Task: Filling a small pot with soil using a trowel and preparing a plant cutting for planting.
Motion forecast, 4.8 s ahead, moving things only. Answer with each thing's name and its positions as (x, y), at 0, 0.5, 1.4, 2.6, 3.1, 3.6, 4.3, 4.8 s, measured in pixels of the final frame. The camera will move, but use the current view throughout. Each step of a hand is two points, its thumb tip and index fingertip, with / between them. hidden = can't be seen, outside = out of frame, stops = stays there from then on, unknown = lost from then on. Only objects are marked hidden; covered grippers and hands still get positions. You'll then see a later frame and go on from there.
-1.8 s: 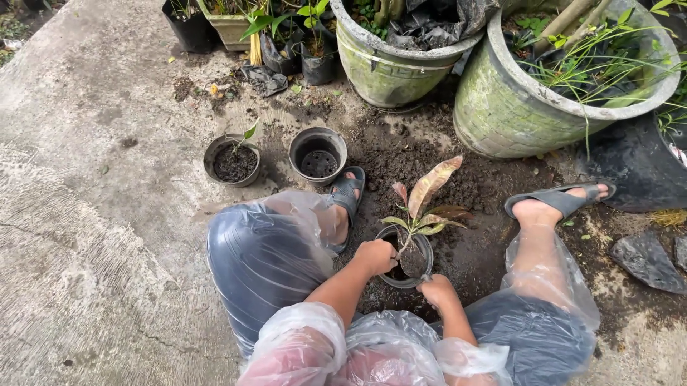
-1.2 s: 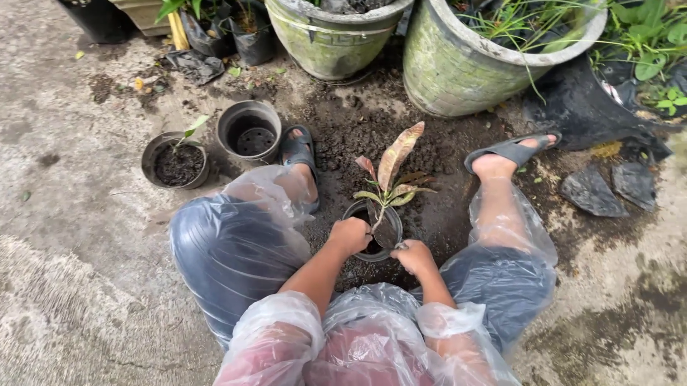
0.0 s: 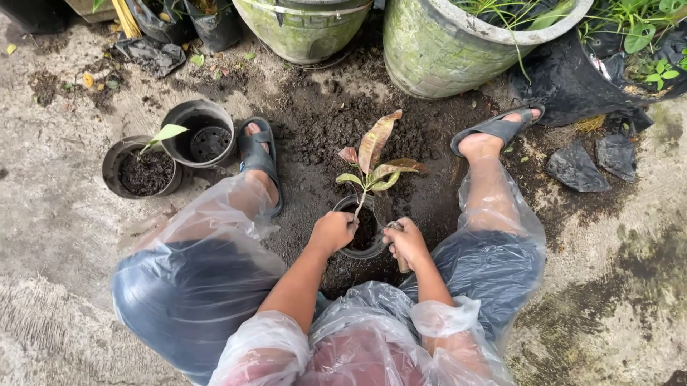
leafy plant cutting: (367, 180) (337, 128) (284, 49) (351, 160) (379, 202) (367, 201) (339, 172) (339, 189)
wooden-handled trowel: (393, 227) (398, 209) (300, 161) (406, 234) (397, 241) (380, 237) (396, 241) (398, 235)
left hand: (353, 226)/(354, 224) (340, 187)/(347, 188) (266, 83)/(275, 80) (348, 220)/(348, 217) (354, 245)/(355, 239) (333, 224)/(334, 219) (332, 217)/(330, 215) (342, 239)/(339, 234)
right hand: (386, 230)/(390, 228) (395, 211)/(396, 210) (300, 159)/(304, 164) (402, 243)/(409, 235) (386, 249)/(399, 239) (371, 247)/(378, 235) (395, 249)/(402, 244) (394, 238)/(395, 240)

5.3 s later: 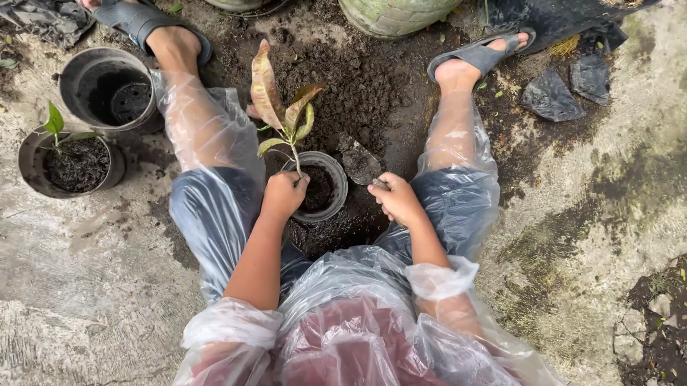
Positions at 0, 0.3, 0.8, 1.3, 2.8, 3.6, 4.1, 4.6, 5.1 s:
leafy plant cutting: (288, 131) (296, 133) (320, 138) (312, 134) (304, 132) stops
wooden-handled trowel: (372, 178) (356, 194) (348, 202) (349, 199) (333, 211) (335, 220) stops
right hand: (373, 189)/(374, 188) (363, 210)/(362, 205) (350, 218)/(354, 199) (363, 224)/(356, 212) (318, 215)/(319, 200) (320, 217)/(324, 210) stops

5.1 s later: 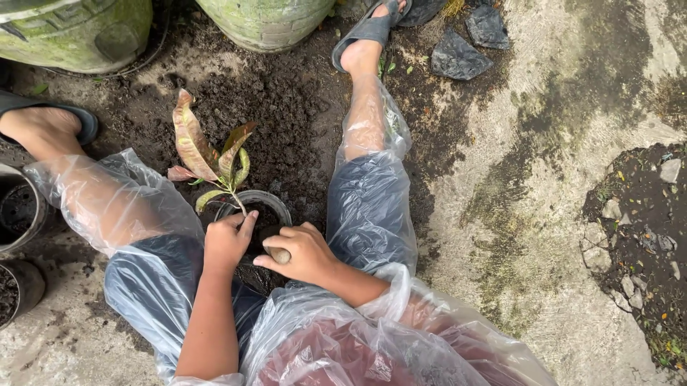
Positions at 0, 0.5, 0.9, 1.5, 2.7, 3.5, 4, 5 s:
wooden-handled trowel: (276, 253) (277, 250) (277, 245) (276, 243) (279, 241) (277, 239) (279, 241) (285, 230)
right hand: (259, 261)/(266, 248) (259, 256)/(267, 244) (261, 253)/(267, 239) (260, 248)/(267, 238) (262, 241)/(271, 236) (262, 241)/(269, 234) (261, 239)/(271, 236) (267, 228)/(277, 227)

